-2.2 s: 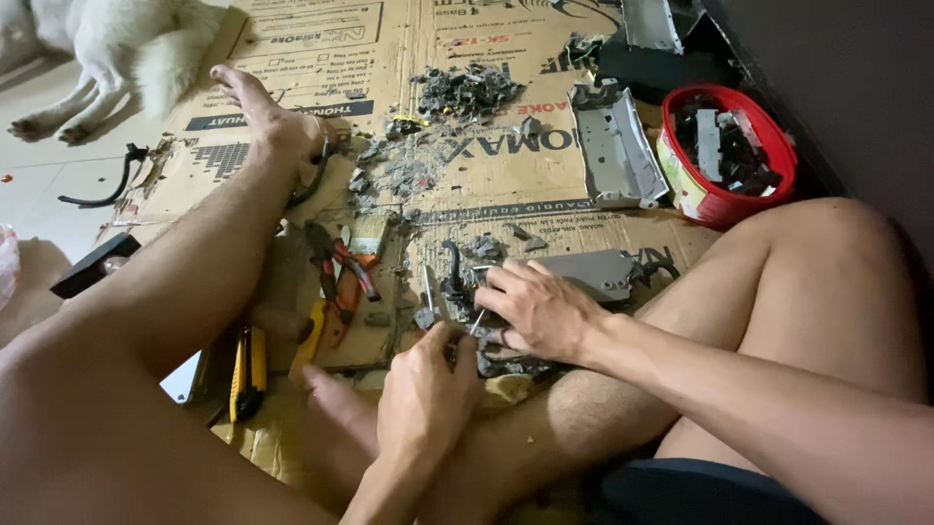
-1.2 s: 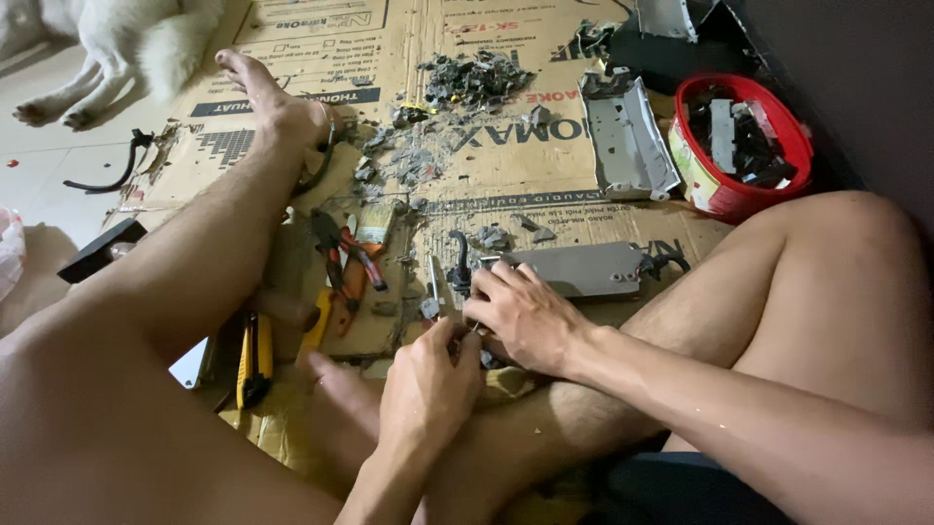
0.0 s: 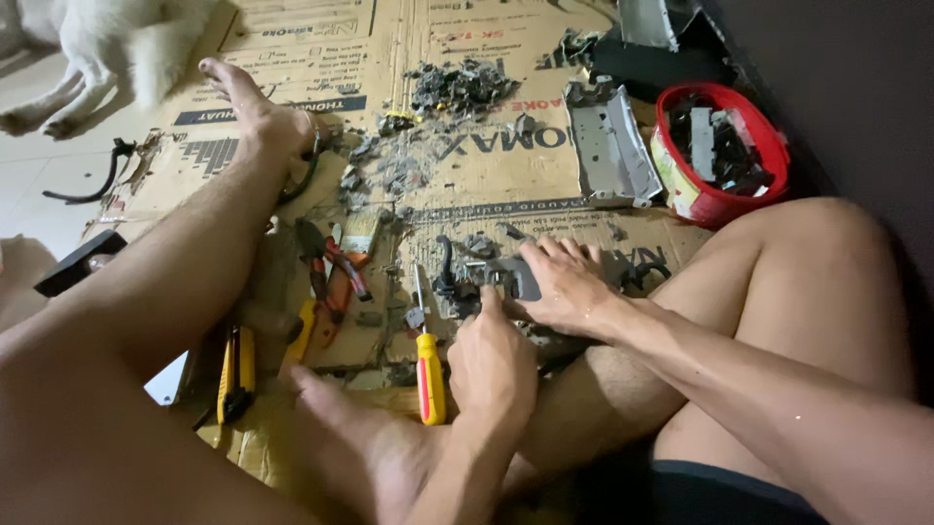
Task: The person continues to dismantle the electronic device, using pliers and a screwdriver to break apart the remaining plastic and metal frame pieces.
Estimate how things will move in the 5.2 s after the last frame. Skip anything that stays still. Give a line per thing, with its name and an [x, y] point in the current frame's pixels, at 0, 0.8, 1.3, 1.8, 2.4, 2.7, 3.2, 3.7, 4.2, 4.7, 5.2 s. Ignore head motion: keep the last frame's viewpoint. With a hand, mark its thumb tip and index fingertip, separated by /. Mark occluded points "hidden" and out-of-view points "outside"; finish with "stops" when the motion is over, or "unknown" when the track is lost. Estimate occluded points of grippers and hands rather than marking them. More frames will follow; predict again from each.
small dark-handled screwdriver: [498, 298] hidden hidden hidden [496, 288] [495, 295] [492, 295] [489, 295] [486, 294] [464, 298] [460, 294]
left hand: [501, 320]/[493, 294] [547, 304]/[529, 280] [503, 302]/[498, 291] [513, 276]/[499, 280] [503, 310]/[488, 287] [509, 312]/[495, 286] [469, 286]/[466, 292] [481, 319]/[470, 310] [486, 298]/[489, 284] [460, 306]/[466, 298] [449, 310]/[462, 309]
right hand: [502, 302]/[520, 260] [533, 284]/[530, 264] [532, 289]/[522, 260] [511, 304]/[524, 261] [511, 296]/[527, 260] [506, 298]/[526, 258] [485, 296]/[524, 257] [506, 293]/[520, 256] [510, 303]/[526, 257] [494, 270]/[482, 252] [494, 266]/[492, 259]

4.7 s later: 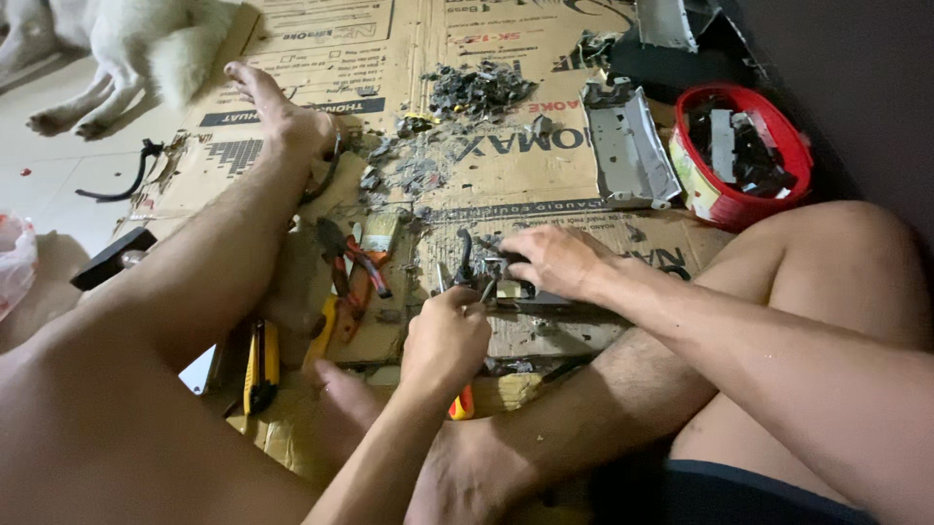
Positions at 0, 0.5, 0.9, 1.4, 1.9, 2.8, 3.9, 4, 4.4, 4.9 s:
left hand: [477, 307]/[483, 299] [467, 311]/[479, 310] [468, 306]/[479, 307] [475, 295]/[476, 295] [486, 306]/[492, 301] [479, 303]/[484, 295] [498, 266]/[489, 276] [500, 273]/[496, 285] [512, 300]/[511, 311] [500, 309]/[496, 312]
right hand: [510, 272]/[498, 254] [510, 268]/[507, 261] [510, 259]/[503, 248] [502, 259]/[503, 254] [500, 252]/[505, 253] [517, 231]/[521, 215] [510, 319]/[525, 260] [519, 317]/[527, 266] [537, 271]/[531, 264] [535, 303]/[528, 263]

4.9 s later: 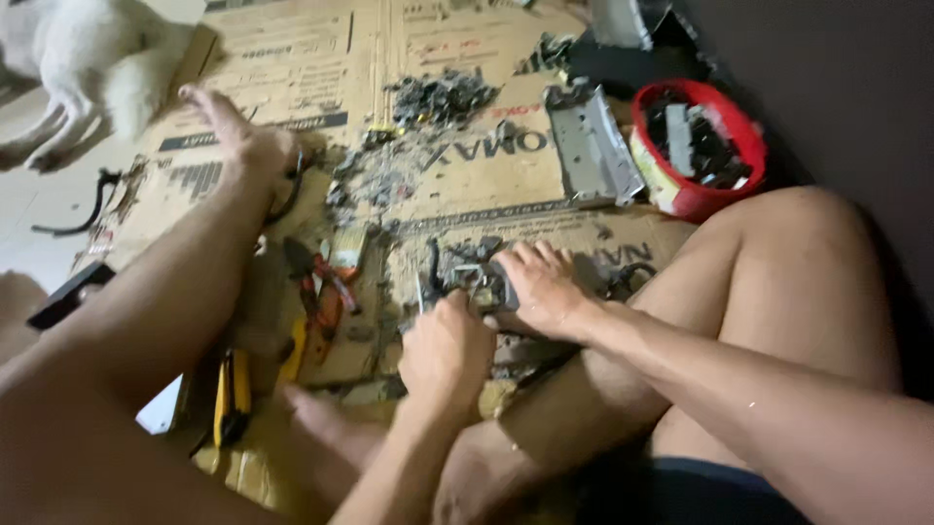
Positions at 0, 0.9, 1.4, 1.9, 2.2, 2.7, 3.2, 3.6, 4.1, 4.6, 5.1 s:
small dark-handled screwdriver: hidden [439, 282] [454, 307] [449, 298] [440, 309] [444, 325] [447, 318] [454, 299] [455, 311] stops
left hand: [471, 319]/[469, 322] [439, 309]/[445, 306] [450, 301]/[463, 311] [446, 315]/[441, 312] [439, 316]/[437, 325] [437, 332]/[440, 337] [444, 323]/[455, 317] [459, 316]/[470, 312] [444, 316]/[449, 311] [449, 309]/[454, 302] [458, 317]/[469, 314]
right hand: [510, 310]/[501, 269] [498, 325]/[498, 273] [497, 321]/[494, 272] [515, 306]/[500, 274] [446, 295]/[458, 273] [463, 257]/[469, 263] [467, 315]/[485, 271] [485, 304]/[489, 269] [468, 323]/[485, 271] [473, 322]/[486, 269] [462, 322]/[488, 269]

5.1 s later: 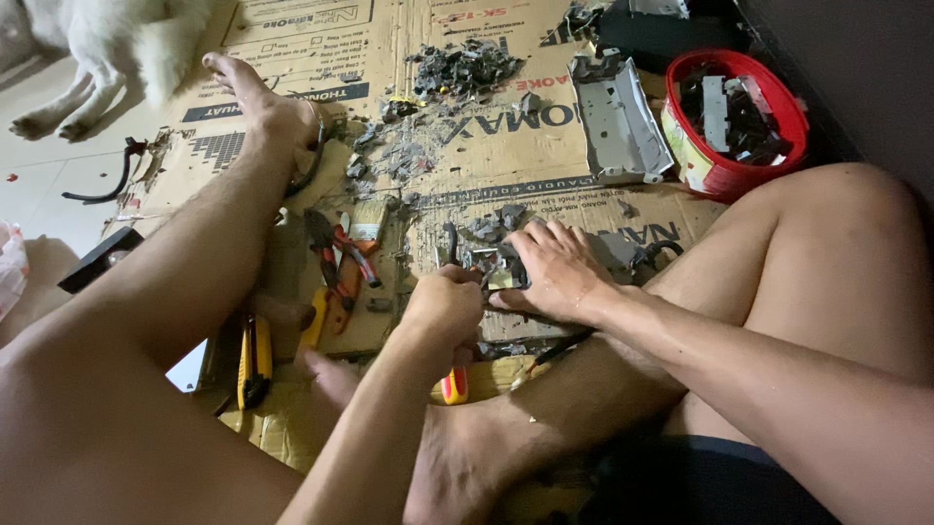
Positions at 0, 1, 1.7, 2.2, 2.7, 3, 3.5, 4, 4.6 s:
small dark-handled screwdriver: [480, 281] [461, 287] [459, 291] [453, 318] [455, 320] [440, 308] [445, 314] [451, 318] [481, 291]
left hand: [480, 292]/[490, 290] [455, 301]/[467, 289] [451, 306]/[457, 301] [451, 328]/[447, 340] [459, 330]/[447, 349] [439, 316]/[440, 339] [446, 320]/[449, 336] [450, 325]/[454, 321] [473, 304]/[486, 301]
right hand: [482, 297]/[509, 245] [484, 266]/[501, 254] [471, 283]/[498, 253] [482, 293]/[483, 273] [490, 275]/[492, 266] [483, 303]/[475, 274] [485, 289]/[477, 268] [534, 306]/[539, 246] [521, 312]/[520, 252]

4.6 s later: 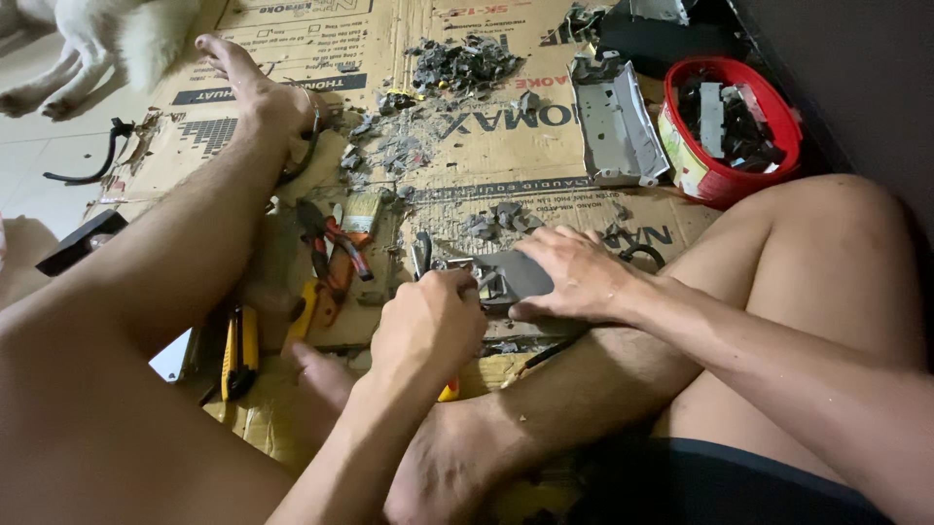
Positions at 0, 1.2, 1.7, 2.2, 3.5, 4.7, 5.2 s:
small dark-handled screwdriver: [474, 286] [487, 273] [492, 272] [482, 285] hidden [480, 290] [476, 280]
left hand: [466, 298]/[479, 295] [476, 284]/[484, 292] [472, 294]/[484, 298] [492, 290]/[499, 289] [463, 277]/[471, 285] [484, 308]/[470, 311] [481, 285]/[466, 302]
right hand: [513, 308]/[514, 249] [506, 317]/[520, 253] [511, 307]/[526, 253] [527, 300]/[524, 254] [532, 300]/[529, 256] [495, 271]/[501, 252] [505, 264]/[505, 244]

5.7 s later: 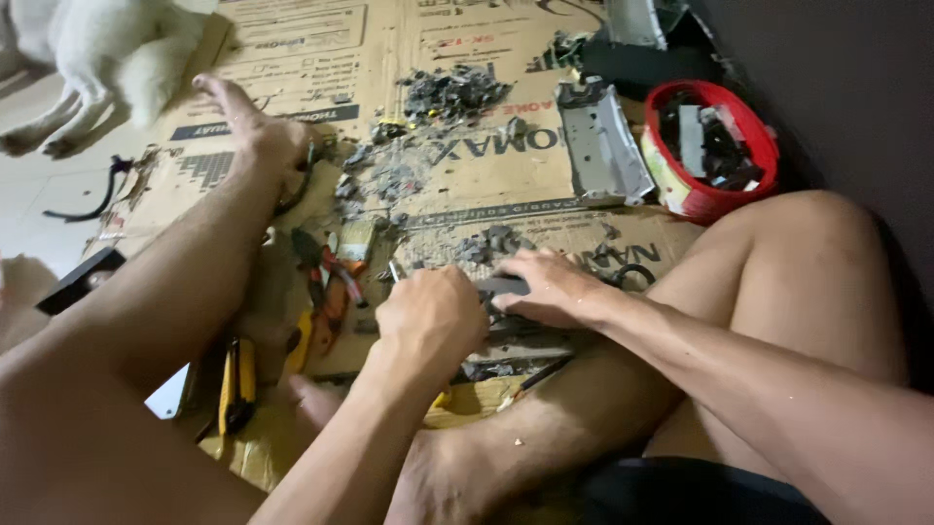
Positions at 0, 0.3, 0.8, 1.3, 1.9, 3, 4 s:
small dark-handled screwdriver: hidden hidden hidden hidden [485, 322] hidden [461, 294]
left hand: [466, 301]/[459, 315] [465, 317]/[460, 329] [472, 310]/[455, 320] [480, 319]/[478, 337] [485, 336]/[488, 330] [474, 277]/[454, 289] [470, 300]/[476, 292]
right hand: [494, 299]/[497, 273] [493, 293]/[493, 283] [493, 280]/[492, 284] [496, 281]/[495, 284] [497, 277]/[493, 273] [494, 296]/[498, 282] [491, 291]/[490, 277]

